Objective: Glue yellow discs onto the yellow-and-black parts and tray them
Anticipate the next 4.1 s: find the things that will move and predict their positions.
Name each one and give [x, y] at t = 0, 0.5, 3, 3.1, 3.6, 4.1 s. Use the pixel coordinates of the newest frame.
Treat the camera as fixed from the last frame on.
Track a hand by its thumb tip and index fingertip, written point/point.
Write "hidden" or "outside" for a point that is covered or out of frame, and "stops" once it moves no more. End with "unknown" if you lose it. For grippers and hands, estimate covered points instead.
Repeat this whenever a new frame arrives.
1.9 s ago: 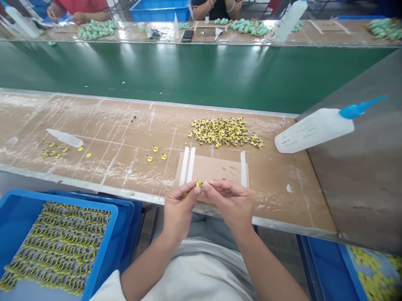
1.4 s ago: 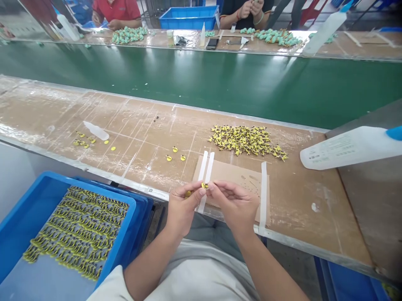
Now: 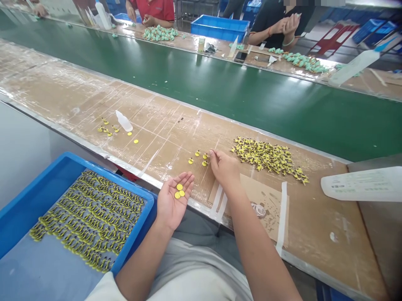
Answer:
yellow disc: [178, 195] [180, 197] [342, 239] [348, 244] [334, 241] [275, 208]
left hand: [175, 178]/[185, 173] [180, 182]/[188, 174] [290, 205]/[281, 168] [303, 212]/[301, 185] [331, 240]/[321, 233] [283, 212]/[269, 201]
right hand: [212, 154]/[210, 152] [207, 167]/[206, 165] [338, 247]/[358, 250] [350, 256]/[368, 256] [363, 261]/[358, 249] [327, 210]/[322, 201]

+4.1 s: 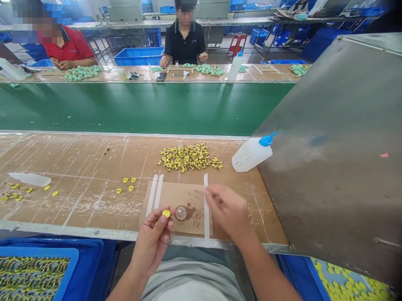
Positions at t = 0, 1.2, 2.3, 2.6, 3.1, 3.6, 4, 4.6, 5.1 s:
yellow disc: [166, 213] [158, 192] [159, 194] [160, 193] [159, 193] [159, 193] [158, 199] [166, 213] [168, 213]
yellow-and-black part: hidden [217, 174] [182, 206] [181, 206] [180, 207] [180, 207] [189, 201] [169, 213] [170, 212]
left hand: [167, 216]/[167, 207] [159, 194]/[156, 188] [159, 196]/[158, 189] [159, 196]/[159, 188] [159, 196]/[159, 189] [159, 197]/[158, 189] [157, 201]/[158, 194] [163, 214]/[169, 206] [165, 214]/[171, 206]
right hand: [207, 195]/[204, 189] [221, 171]/[219, 173] [188, 209]/[185, 204] [187, 211]/[181, 206] [187, 210]/[182, 206] [187, 211]/[179, 207] [192, 203]/[193, 199] [174, 214]/[174, 209] [176, 215]/[174, 209]

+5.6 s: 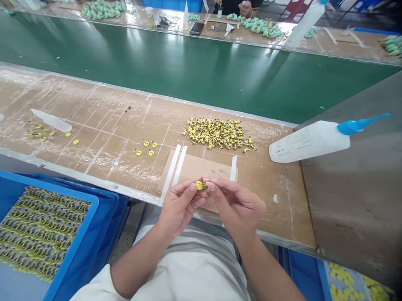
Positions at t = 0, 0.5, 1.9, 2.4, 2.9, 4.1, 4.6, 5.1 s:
left hand: [197, 185]/[202, 179] [198, 186]/[203, 179] [202, 193]/[206, 182] [205, 193]/[206, 186] [204, 193]/[200, 192] [205, 193]/[204, 187] [201, 191]/[200, 190] [202, 192]/[202, 189]
right hand: [210, 189]/[212, 182] [208, 192]/[210, 184] [211, 194]/[212, 190] [213, 197]/[212, 194] [211, 196]/[210, 192] [212, 191]/[213, 188] stops

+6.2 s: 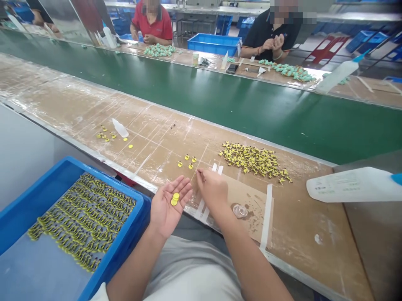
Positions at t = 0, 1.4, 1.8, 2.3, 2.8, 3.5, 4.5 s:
yellow disc: [174, 201] [192, 208] [219, 218] [224, 210] [209, 188] [216, 189] [215, 188]
yellow disc: [176, 196] [187, 199] [206, 215] [211, 211] [203, 202] [206, 194] hidden
left hand: [172, 182]/[183, 177] [185, 188]/[190, 190] [220, 219]/[218, 212] [222, 211]/[218, 200] [206, 191]/[208, 183] [217, 192]/[215, 183] [217, 191]/[214, 183]
right hand: [200, 172]/[198, 171] [195, 210]/[195, 212] [227, 216]/[227, 231] [238, 215]/[230, 224] [283, 182]/[284, 179] [281, 177]/[279, 178] [274, 182]/[273, 180]

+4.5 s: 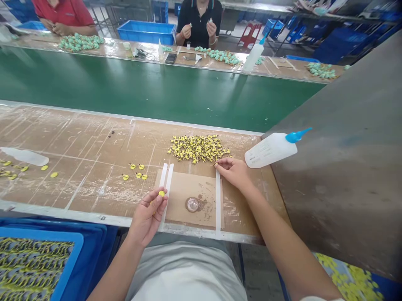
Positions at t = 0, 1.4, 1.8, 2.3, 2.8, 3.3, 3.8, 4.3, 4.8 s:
yellow disc: [161, 194] [166, 193] [166, 192] [166, 193] [166, 193] [167, 196] [177, 206] stops
yellow-and-black part: [215, 164] [194, 199] [194, 198] [195, 199] [194, 200] [202, 198] [186, 207] [182, 207] [181, 207]
yellow disc: hidden hidden [158, 200] [157, 201] [157, 201] [157, 205] [162, 210] [167, 215] [166, 215]
left hand: [162, 197]/[160, 188] [166, 195]/[165, 187] [167, 197]/[166, 187] [166, 198]/[164, 188] [166, 198]/[165, 188] [167, 199]/[166, 190] [176, 208]/[178, 199] stops
right hand: [217, 166]/[217, 164] [200, 203]/[197, 198] [201, 203]/[197, 199] [202, 204]/[197, 199] [201, 205]/[195, 200] [206, 199]/[208, 194] [192, 210]/[195, 204] [189, 211]/[189, 207] [188, 212]/[188, 208]

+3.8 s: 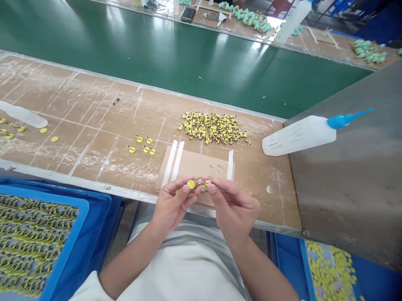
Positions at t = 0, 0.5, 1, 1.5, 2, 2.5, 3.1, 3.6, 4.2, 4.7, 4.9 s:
yellow-and-black part: [203, 186] [199, 185] [197, 185] [197, 184] [198, 184] [196, 183] [195, 184] [196, 183] [197, 187] [197, 183] [196, 182]
yellow disc: [173, 186] [179, 192] [179, 192] [179, 191] [179, 192] [179, 192] [178, 194] [177, 192] [179, 194] [177, 190] [176, 191]
left hand: [190, 186]/[192, 177] [192, 186]/[194, 177] [192, 186]/[193, 178] [193, 186]/[193, 177] [193, 187]/[193, 178] [194, 187]/[192, 177] [194, 189]/[194, 180] [196, 187]/[192, 177] [197, 190]/[194, 183] [195, 186]/[191, 180] [196, 186]/[192, 180]
right hand: [210, 189]/[215, 183] [206, 190]/[209, 185] [204, 191]/[207, 186] [203, 191]/[206, 186] [204, 190]/[207, 185] [202, 191]/[206, 186] [201, 191]/[204, 186] [201, 191]/[204, 185] [203, 191]/[206, 185] [202, 187]/[205, 183] [202, 187]/[206, 183]

